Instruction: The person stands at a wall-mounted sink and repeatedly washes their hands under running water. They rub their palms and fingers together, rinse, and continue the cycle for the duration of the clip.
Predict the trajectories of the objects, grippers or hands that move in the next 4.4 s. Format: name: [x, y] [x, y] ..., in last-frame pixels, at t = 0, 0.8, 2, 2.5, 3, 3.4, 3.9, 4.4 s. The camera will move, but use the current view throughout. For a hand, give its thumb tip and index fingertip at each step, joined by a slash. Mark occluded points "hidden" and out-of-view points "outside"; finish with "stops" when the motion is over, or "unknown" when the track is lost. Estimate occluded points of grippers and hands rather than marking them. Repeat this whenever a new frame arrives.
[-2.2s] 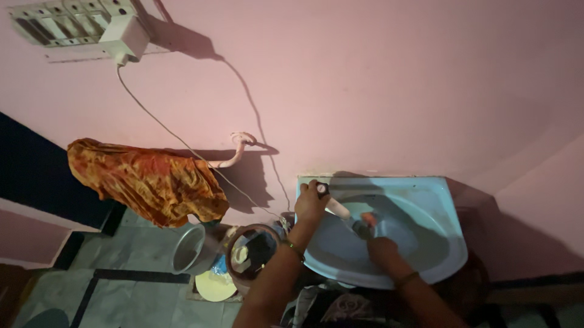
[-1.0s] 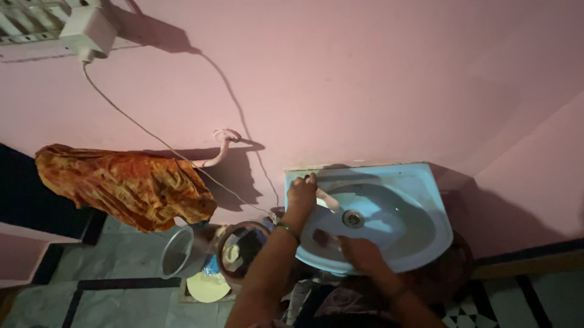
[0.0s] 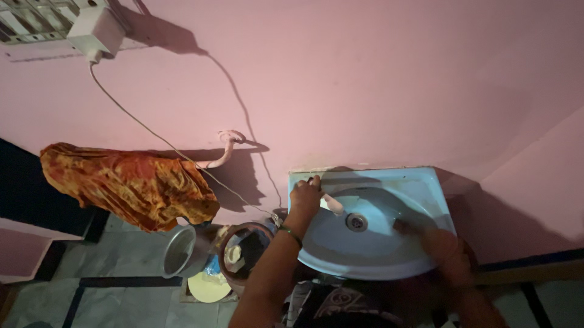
pink-handled scrub brush: [408, 229] [390, 225] [415, 231] [381, 225] [350, 222] [364, 195] [443, 198] [352, 191]
right hand: [391, 234]/[400, 235] [392, 229]/[390, 228] [397, 242]/[405, 242] [395, 233]/[380, 225] [361, 229]/[361, 228] [379, 210]/[375, 198] [446, 211]/[444, 202] [370, 205]/[368, 197]

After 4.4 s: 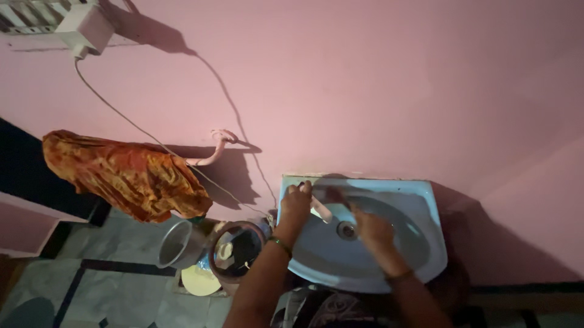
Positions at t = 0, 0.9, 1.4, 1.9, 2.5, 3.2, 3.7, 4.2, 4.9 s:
pink-handled scrub brush: [340, 200] [395, 192] [415, 213] [372, 203] [398, 276] [379, 258] [317, 232] [379, 235] [386, 249]
right hand: [356, 216]/[356, 207] [408, 216]/[406, 201] [419, 234]/[419, 218] [386, 224]/[383, 209] [406, 308]/[406, 293] [388, 264]/[386, 261] [332, 240]/[326, 231] [377, 236]/[370, 232] [380, 245]/[387, 243]

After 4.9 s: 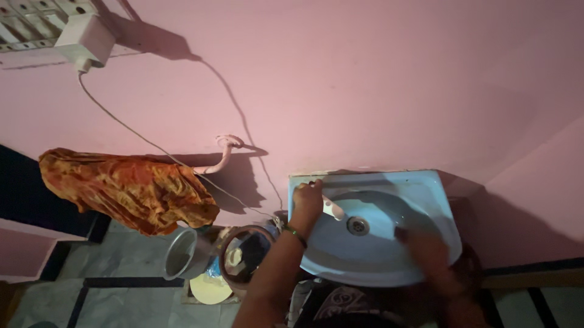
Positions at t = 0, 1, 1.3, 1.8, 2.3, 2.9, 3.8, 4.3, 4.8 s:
pink-handled scrub brush: [404, 236] [372, 238] [350, 243] [336, 237] [394, 233] [399, 224] [351, 247] [403, 232] [394, 230]
right hand: [398, 232]/[405, 230] [373, 240]/[372, 238] [357, 243]/[358, 242] [348, 244]/[345, 240] [392, 237]/[392, 235] [408, 224]/[408, 223] [356, 248]/[355, 247] [395, 230]/[402, 232] [390, 226]/[393, 235]

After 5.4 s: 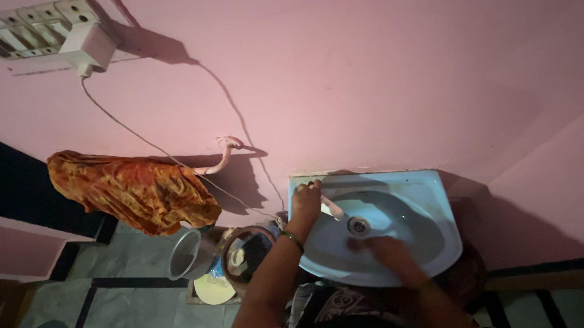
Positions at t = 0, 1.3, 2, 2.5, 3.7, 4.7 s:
pink-handled scrub brush: [359, 244] [330, 236] [345, 230] hidden [329, 232] [361, 230]
left hand: [316, 195]/[315, 187] [313, 199]/[313, 186] [312, 178]/[304, 174] [310, 184]/[307, 179] [311, 193]/[310, 183] [314, 199]/[305, 189]
right hand: [372, 246]/[362, 246] [343, 238]/[340, 232] [346, 237]/[346, 235] [353, 230]/[353, 226] [337, 237]/[335, 231] [373, 237]/[372, 233]

